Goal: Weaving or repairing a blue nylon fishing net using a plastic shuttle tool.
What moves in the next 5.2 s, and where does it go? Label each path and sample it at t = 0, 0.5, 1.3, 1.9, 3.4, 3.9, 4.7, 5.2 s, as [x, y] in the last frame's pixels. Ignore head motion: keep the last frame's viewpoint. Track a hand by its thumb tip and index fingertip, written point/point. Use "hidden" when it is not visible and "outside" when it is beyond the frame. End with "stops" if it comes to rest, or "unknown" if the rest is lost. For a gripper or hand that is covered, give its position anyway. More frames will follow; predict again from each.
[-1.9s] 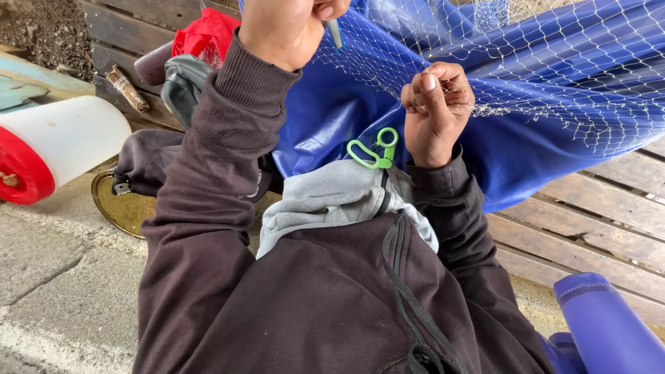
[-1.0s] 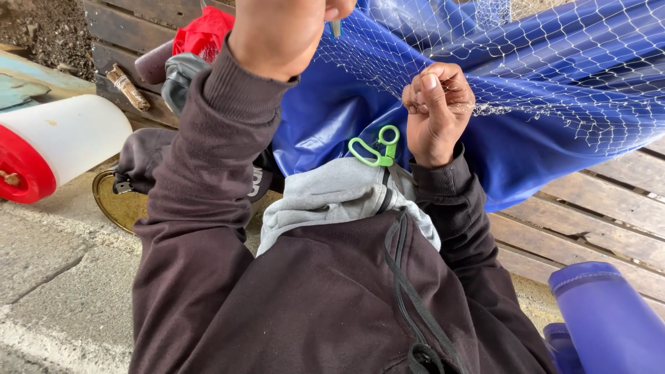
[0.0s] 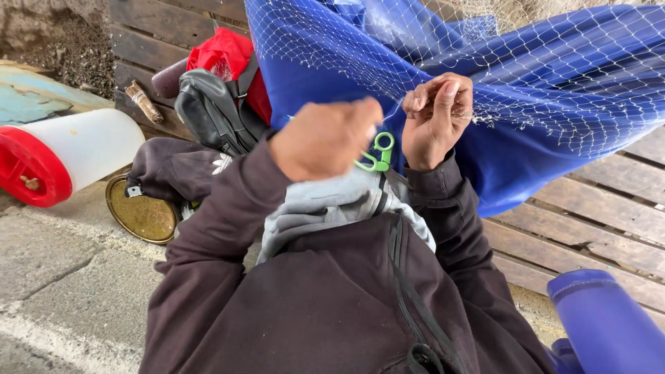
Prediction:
blue plastic netting shuttle: [332, 125] [358, 74] [404, 79] [339, 157] [371, 216] [397, 234] [362, 75] [399, 83]
left hand: [374, 138]/[377, 128] [383, 61]/[389, 71] [438, 95]/[441, 91] [355, 143]/[364, 126] [398, 234]/[422, 225] [408, 251]/[423, 253] [392, 66]/[393, 72] [414, 91]/[418, 77]
right hand: [457, 83]/[437, 82] [452, 84]/[435, 84] [447, 83]/[433, 81] [441, 82]/[427, 84] [412, 93]/[420, 83] [407, 93]/[434, 72] [446, 92]/[435, 86] [446, 85]/[436, 83]

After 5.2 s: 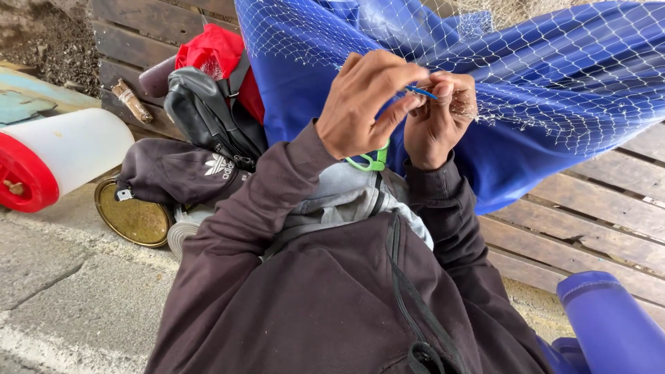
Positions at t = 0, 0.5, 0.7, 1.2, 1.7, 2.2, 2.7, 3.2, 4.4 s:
blue plastic netting shuttle: [400, 87] [344, 153] [337, 168] [355, 232] [312, 240] [343, 252] [317, 105] [384, 77] [407, 117]
left hand: [416, 95]/[420, 80] [398, 150]/[402, 125] [375, 160]/[382, 140] [385, 231]/[417, 224] [329, 244]/[356, 239] [368, 265]/[387, 276] [348, 119]/[358, 122] [395, 81]/[401, 74] [434, 131]/[436, 112]
right hand: [447, 88]/[436, 86] [429, 89]/[429, 86] [427, 89]/[430, 77] [416, 90]/[428, 73] [411, 86]/[422, 80] [401, 93]/[416, 93] [441, 93]/[439, 93] [435, 96]/[434, 94] [425, 123]/[425, 94]

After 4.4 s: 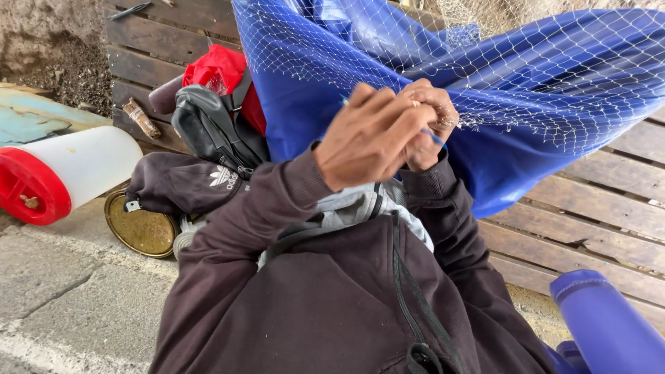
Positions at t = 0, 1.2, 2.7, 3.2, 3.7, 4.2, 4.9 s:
blue plastic netting shuttle: [393, 121] [301, 237] [381, 56] [415, 143] [329, 192] [332, 203] [334, 203]
nylon mesh fishing net: [473, 83] [469, 81] [473, 81] [471, 77] [463, 76] [449, 72] [452, 78]
left hand: [419, 133]/[420, 115] [331, 230]/[360, 228] [400, 69]/[381, 59] [426, 194]/[427, 186] [354, 192]/[369, 167] [353, 193]/[371, 186] [355, 194]/[376, 187]
right hand: [412, 126]/[411, 100] [391, 99]/[397, 102] [410, 101]/[411, 101] [419, 88]/[416, 88] [413, 90]/[414, 91] [402, 89]/[404, 82] [402, 90]/[402, 86]

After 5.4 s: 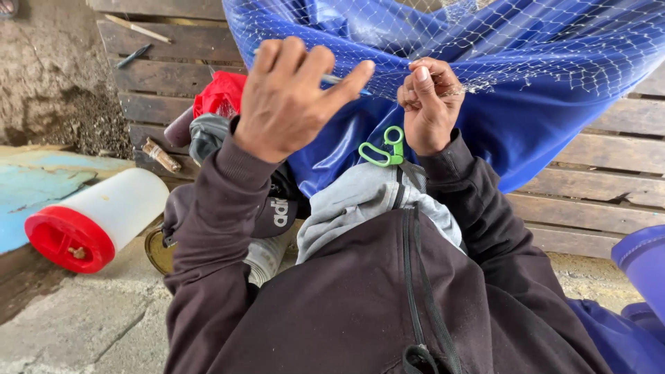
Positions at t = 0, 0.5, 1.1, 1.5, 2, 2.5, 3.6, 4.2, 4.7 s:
blue plastic netting shuttle: [317, 76] [381, 41] [420, 61] [466, 140] [329, 181] [370, 211] [369, 213] [364, 222] [304, 198]
nylon mesh fishing net: [473, 54] [479, 52] [481, 51] [483, 49] [480, 48] [470, 52] [454, 62] [449, 73] [457, 70]
left hand: [352, 75]/[363, 65] [397, 32]/[393, 45] [433, 68]/[452, 47] [470, 142]/[476, 148] [347, 164]/[359, 159] [387, 200]/[402, 194] [388, 202]/[409, 191] [380, 220]/[407, 201] [345, 224]/[354, 183]
right hand: [420, 70]/[413, 72] [419, 70]/[411, 72] [422, 75]/[419, 86] [411, 75]/[415, 67] [417, 70]/[411, 74] [411, 84]/[410, 88] [399, 93]/[401, 92] [393, 115]/[396, 110] [414, 98]/[403, 98]

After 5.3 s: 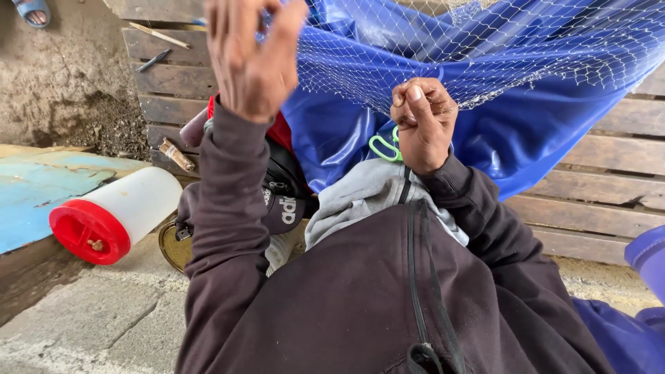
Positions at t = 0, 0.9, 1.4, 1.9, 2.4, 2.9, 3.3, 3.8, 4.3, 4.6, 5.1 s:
blue plastic netting shuttle: [266, 19] [371, 37] [381, 25] [398, 40] [433, 41] [450, 149] [294, 102] [258, 87] [277, 112] [289, 107] [318, 109]
nylon mesh fishing net: [468, 62] [474, 51] [483, 45] [487, 44] [487, 44] [484, 43] [476, 45] [459, 51] [451, 46] [465, 45] [468, 46]
left hand: [290, 15]/[303, 1] [380, 33]/[390, 46] [381, 18]/[386, 34] [389, 42]/[405, 39] [447, 59]/[455, 31] [472, 184]/[481, 190] [353, 100]/[346, 70] [291, 85]/[302, 85] [310, 113]/[317, 110] [323, 105]/[335, 99] [355, 104]/[353, 102]
right hand: [415, 89]/[405, 93] [412, 64]/[406, 68] [414, 55]/[407, 61] [412, 57]/[409, 73] [409, 57]/[412, 71] [412, 54]/[407, 60] [410, 62]/[405, 66] [396, 73]/[397, 78] [400, 70]/[397, 73] [422, 55]/[413, 63] [437, 53]/[421, 62]

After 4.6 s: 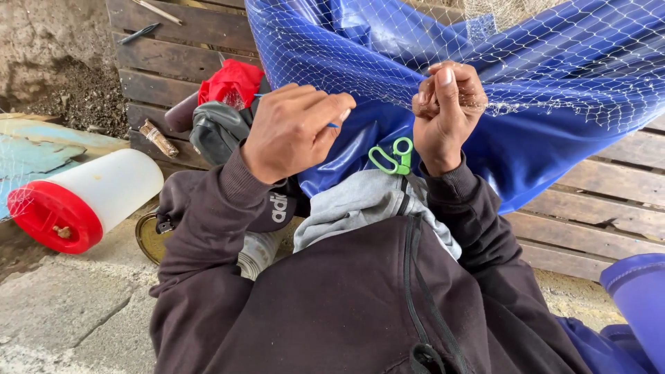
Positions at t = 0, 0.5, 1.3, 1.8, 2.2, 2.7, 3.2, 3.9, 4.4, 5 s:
blue plastic netting shuttle: [299, 111] [329, 116] [413, 99] [408, 110] [405, 103] [399, 94] [416, 92] [410, 104] [417, 108] [415, 112]
nylon mesh fishing net: [490, 68] [494, 69] [512, 74] [510, 77] [511, 64] [518, 62] [524, 64] [527, 60] [518, 60] [508, 64]
left hand: [335, 112]/[349, 108] [369, 115]/[366, 112] [443, 84]/[445, 89] [435, 89]/[440, 90] [440, 82]/[441, 82] [440, 74]/[453, 57] [435, 74]/[460, 70] [450, 80]/[451, 65] [448, 83]/[453, 81] [441, 86]/[444, 88]
right hand: [445, 73]/[433, 79] [461, 73]/[442, 79] [461, 87]/[460, 81] [454, 87]/[440, 92] [469, 73]/[446, 77] [469, 65]/[465, 71] [473, 69]/[460, 75] [475, 69]/[463, 78] [466, 73]/[454, 83] [459, 80]/[445, 81]

